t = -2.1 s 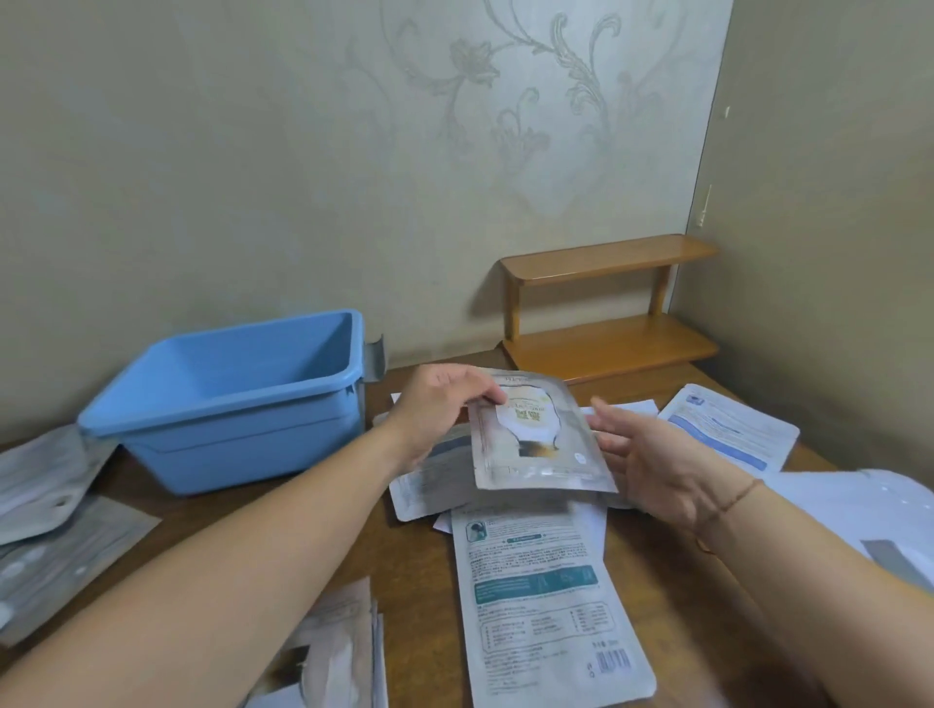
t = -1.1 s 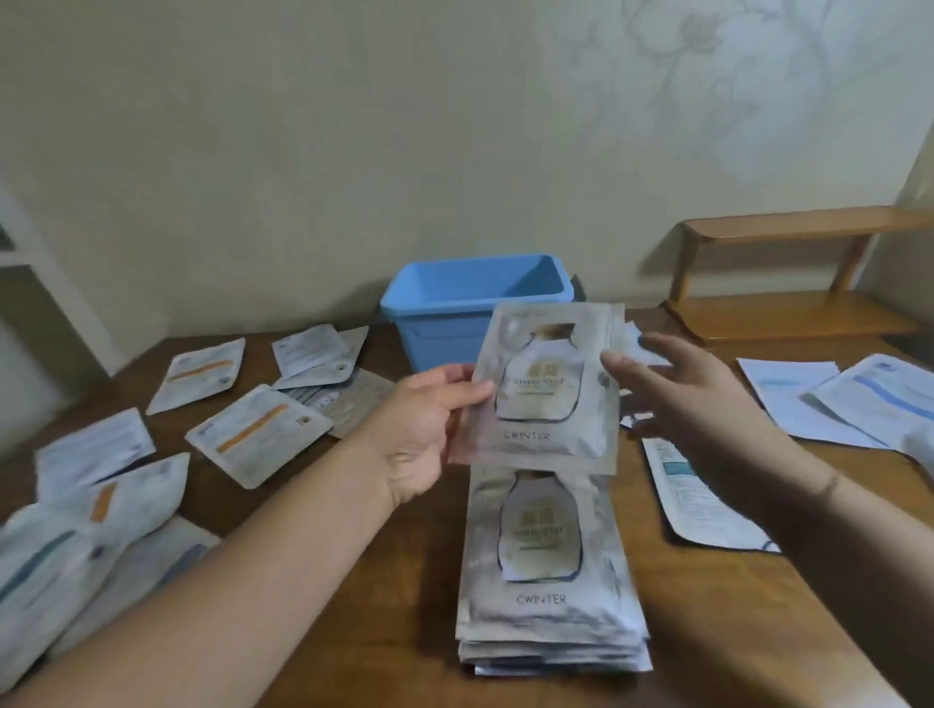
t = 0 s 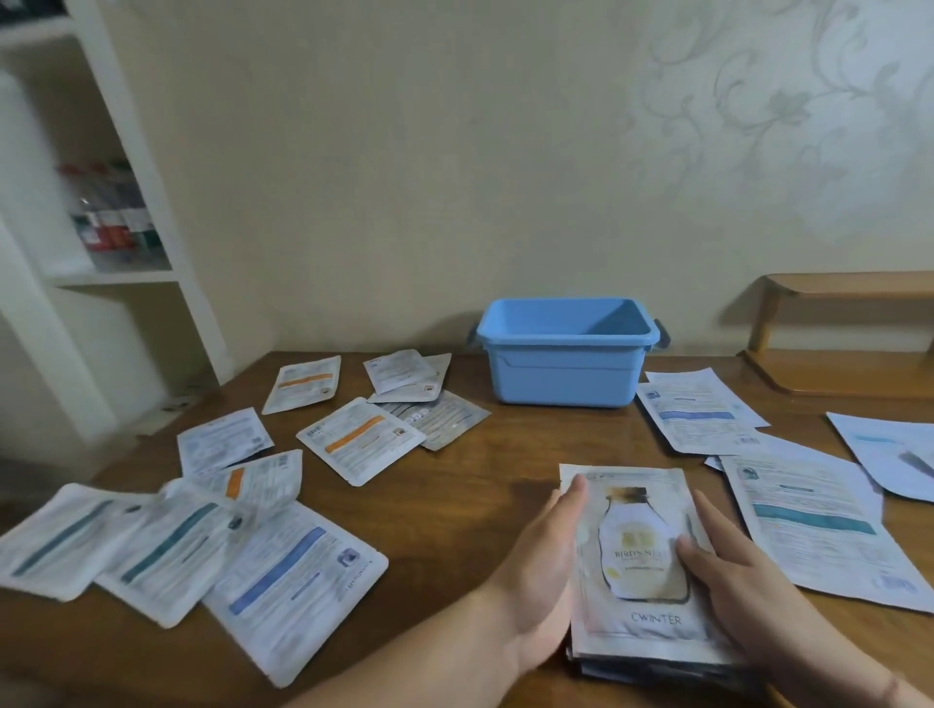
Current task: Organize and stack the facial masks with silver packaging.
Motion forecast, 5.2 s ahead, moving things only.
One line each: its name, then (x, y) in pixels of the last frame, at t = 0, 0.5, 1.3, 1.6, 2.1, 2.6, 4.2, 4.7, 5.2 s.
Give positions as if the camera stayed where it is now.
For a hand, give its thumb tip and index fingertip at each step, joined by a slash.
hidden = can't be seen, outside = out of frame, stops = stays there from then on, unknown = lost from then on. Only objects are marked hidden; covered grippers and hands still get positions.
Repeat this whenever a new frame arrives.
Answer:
silver mask packet with bottle picture: (441, 416) (442, 412) (463, 435) (433, 429) (643, 517) (636, 552) (614, 500) stops
stack of silver mask packets: (647, 577) (632, 559) (632, 559) (632, 559) (632, 559) (643, 574) (616, 504) stops
orange patterned mask packet: (420, 384) (420, 384) (420, 384) (420, 384) (420, 384) (420, 384) hidden (458, 427) (458, 427)
blue patterned mask packet: (289, 584) (289, 584) (289, 584) (289, 584) (289, 584) (289, 584) (289, 584) (289, 584) (271, 568)
small white mask packet: (400, 369) (400, 369) (400, 369) (400, 369) (400, 369) (400, 369) hidden (412, 396) (412, 396)
mask packet with green stripe: (172, 547) (172, 547) (172, 547) (172, 547) (172, 547) (172, 547) (172, 547) (172, 547) (140, 537)
left hand: (604, 476)/(614, 489) (452, 438)/(441, 430) (373, 394)/(391, 390) (339, 394)/(366, 392) (590, 507)/(596, 481) (595, 536)/(557, 459) unknown
right hand: (669, 530)/(681, 480) (642, 439)/(661, 395) (493, 440)/(527, 388) (452, 451)/(463, 440) (654, 489)/(666, 426) (650, 528)/(662, 465) unknown

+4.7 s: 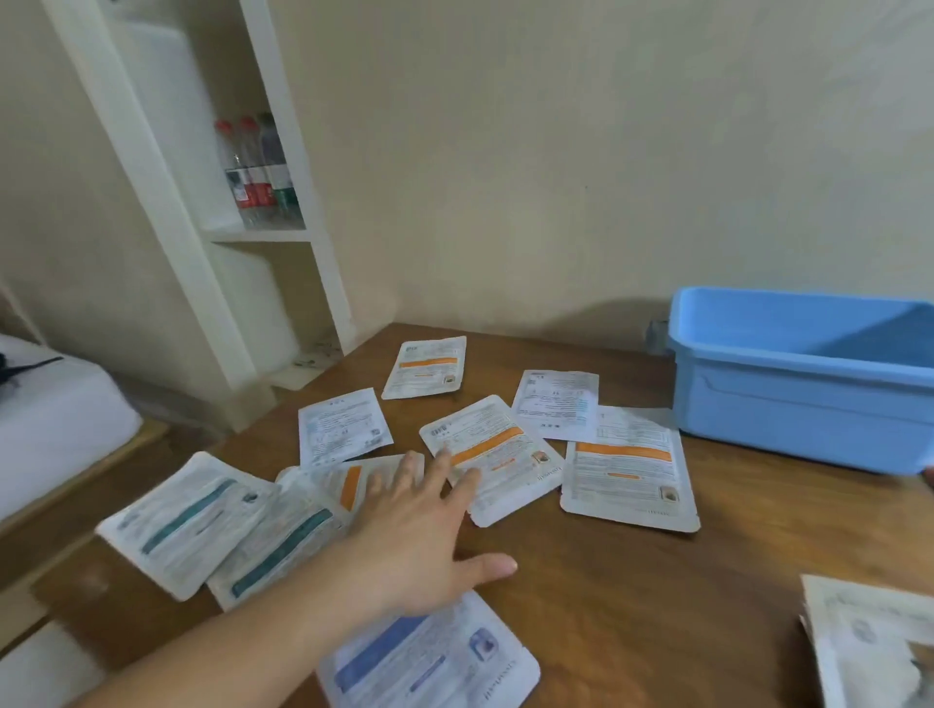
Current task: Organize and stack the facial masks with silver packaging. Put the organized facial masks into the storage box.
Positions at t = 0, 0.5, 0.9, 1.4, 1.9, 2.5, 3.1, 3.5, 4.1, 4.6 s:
silver mask packet with bottle picture: (887, 657) (887, 657) (887, 657) (887, 657) (887, 657) (887, 657) outside outside outside outside
stack of silver mask packets: (884, 660) (884, 660) (884, 660) (884, 660) (884, 660) (884, 660) outside outside outside outside
orange patterned mask packet: (355, 485) (363, 496) (371, 508) (415, 517) stops
blue patterned mask packet: (423, 657) (401, 651) (371, 643) (442, 646) stops
mask packet with green stripe: (280, 547) (250, 553) (215, 559) hidden hidden hidden (309, 562) stops

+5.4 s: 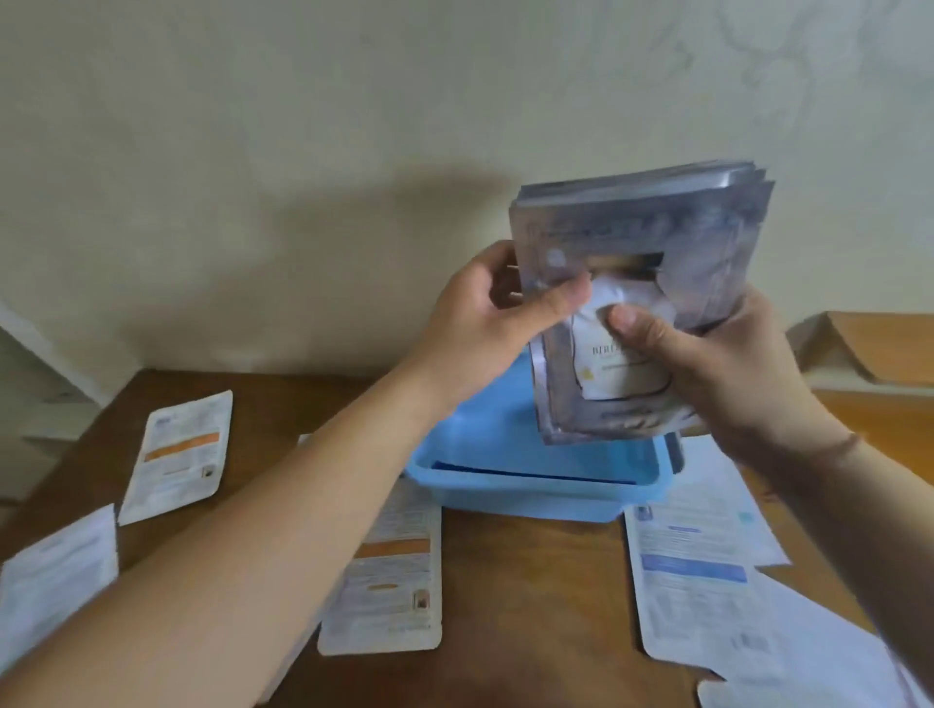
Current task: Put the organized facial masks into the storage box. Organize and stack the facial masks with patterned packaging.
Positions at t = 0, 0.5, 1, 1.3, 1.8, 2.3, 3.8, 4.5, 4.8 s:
silver mask packet with bottle picture: (630, 321) (548, 381) hidden hidden hidden hidden hidden hidden hidden
stack of silver mask packets: (635, 304) (547, 359) (494, 445) (508, 458) (512, 468) (514, 466) (523, 437) stops
orange patterned mask packet: (135, 680) (135, 680) (135, 680) (135, 680) (135, 680) (135, 680) (135, 680) (145, 696) (158, 677)
left hand: (579, 289)/(562, 270) (516, 479)/(493, 478) (493, 361)/(496, 371) (521, 409)/(518, 435) (559, 439)/(531, 472) (552, 426)/(538, 450) (493, 486)/(477, 395) outside (125, 691)/(101, 646)
right hand: (615, 318)/(618, 294) (543, 374)/(562, 338) (511, 471)/(513, 424) (522, 467)/(510, 423) (555, 494)/(539, 433) (550, 520)/(529, 422) (563, 477)/(575, 401) (222, 688)/(226, 618) (195, 695)/(181, 625)

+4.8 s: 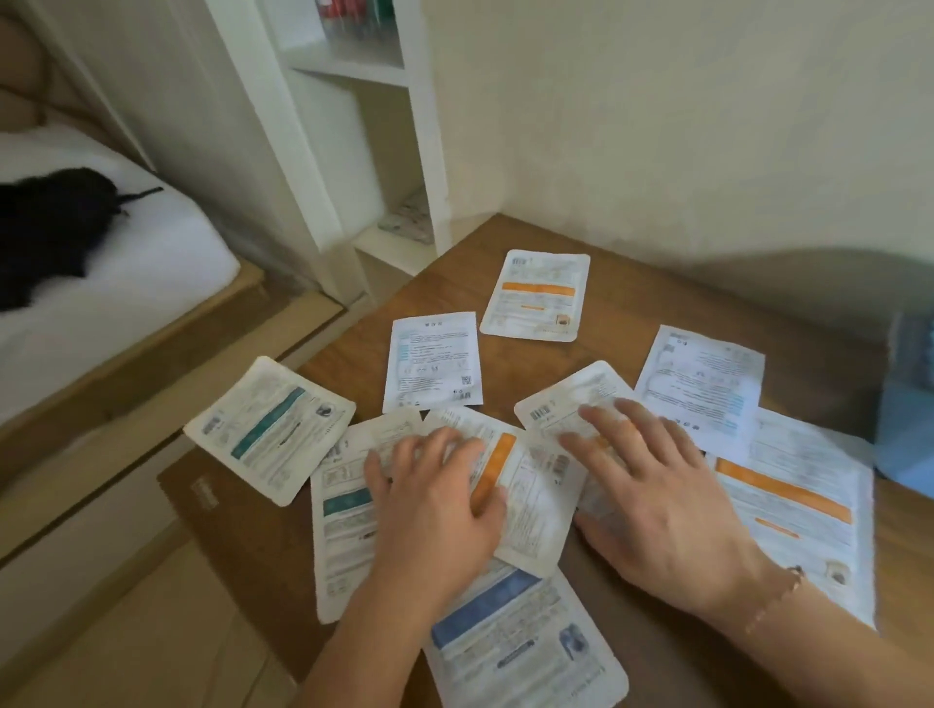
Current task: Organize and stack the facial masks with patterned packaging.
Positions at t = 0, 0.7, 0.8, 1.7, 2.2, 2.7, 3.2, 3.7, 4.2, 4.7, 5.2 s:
orange patterned mask packet: (499, 479) outside outside outside outside outside outside stops
orange patterned mask packet: (584, 416) (584, 416) (584, 416) (584, 416) (584, 416) (584, 416) (617, 438) (626, 473) (639, 488) (724, 584) outside
left hand: (506, 475)/(485, 425) outside/(745, 678) outside/(774, 688) outside outside outside (667, 544)/(637, 514) (663, 605)/(677, 561) (655, 625)/(641, 599) outside outside
right hand: (571, 517)/(560, 446) outside outside outside outside outside outside/(790, 665) (682, 617)/(661, 547) (688, 616)/(681, 602) outside outside

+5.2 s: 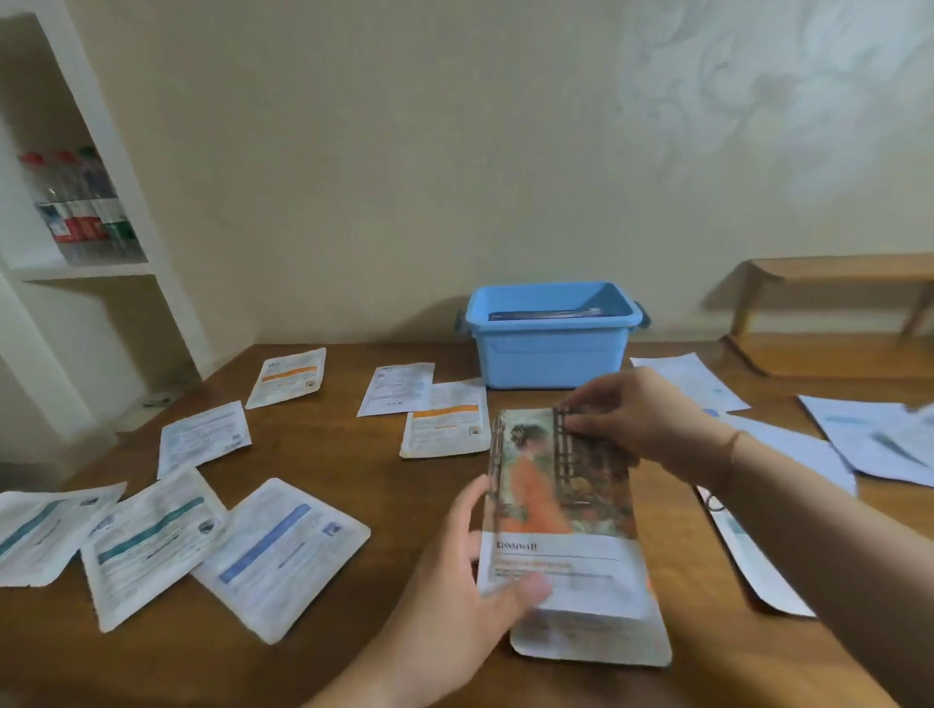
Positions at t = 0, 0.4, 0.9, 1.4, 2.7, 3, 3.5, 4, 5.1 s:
orange patterned mask packet: (562, 514) (587, 572) (594, 572) (594, 572) hidden hidden hidden hidden hidden
orange patterned mask packet: (447, 419) (447, 419) (447, 419) (449, 418) (564, 504) (590, 565) (591, 572) (590, 560) (590, 560)
blue patterned mask packet: (681, 415) (681, 415) (681, 415) (681, 415) (681, 415) (681, 415) (681, 415) (681, 415) (663, 407)
left hand: (549, 576)/(488, 466) (594, 659)/(538, 524) (535, 540)/(517, 475) (457, 454)/(451, 419) (518, 555)/(477, 472) (556, 591)/(549, 523) (594, 655)/(553, 526) (637, 585)/(584, 492) (759, 450)/(716, 419)
right hand: (561, 419)/(558, 412) (579, 484)/(577, 469) (557, 459)/(549, 452) (489, 438)/(474, 438) (572, 419)/(571, 407) (596, 472)/(592, 463) (583, 489)/(584, 476) (608, 474)/(612, 456) (830, 447)/(825, 436)

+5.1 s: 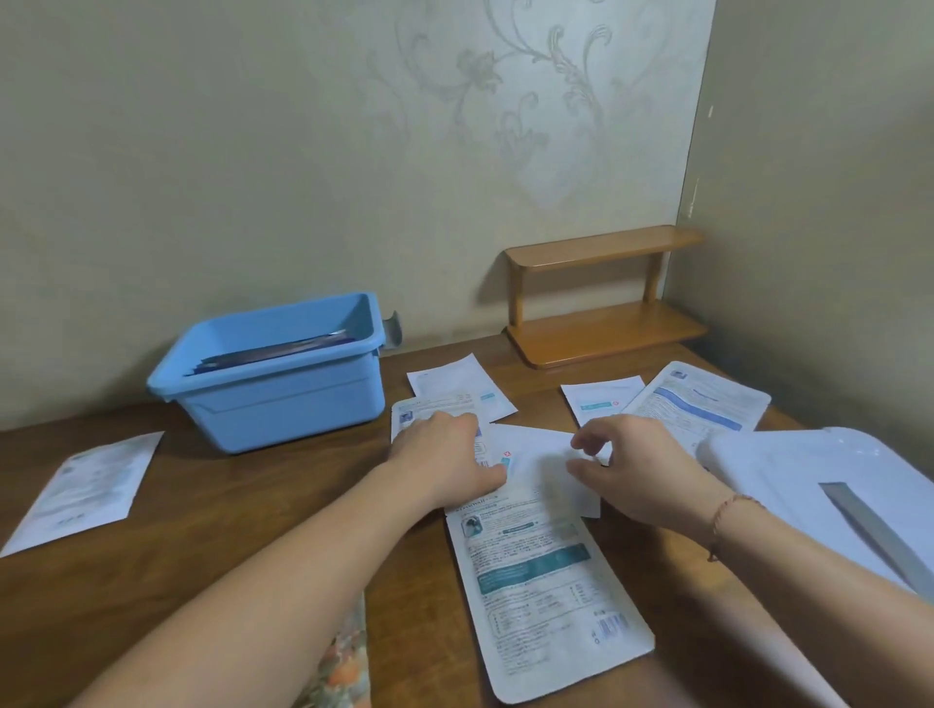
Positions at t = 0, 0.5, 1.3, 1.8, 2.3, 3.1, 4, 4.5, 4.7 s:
blue patterned mask packet: (438, 423) (405, 438) (100, 562) (40, 656) outside outside outside outside hidden
left hand: (510, 465)/(477, 432) (360, 447)/(390, 425) outside outside outside outside outside outside outside
right hand: (563, 452)/(564, 436) (468, 476)/(495, 351) (197, 497)/(224, 458) (146, 524)/(158, 506) (311, 576)/(295, 564) (92, 629)/(69, 621) outside (58, 591)/(7, 642) (223, 572)/(217, 558)

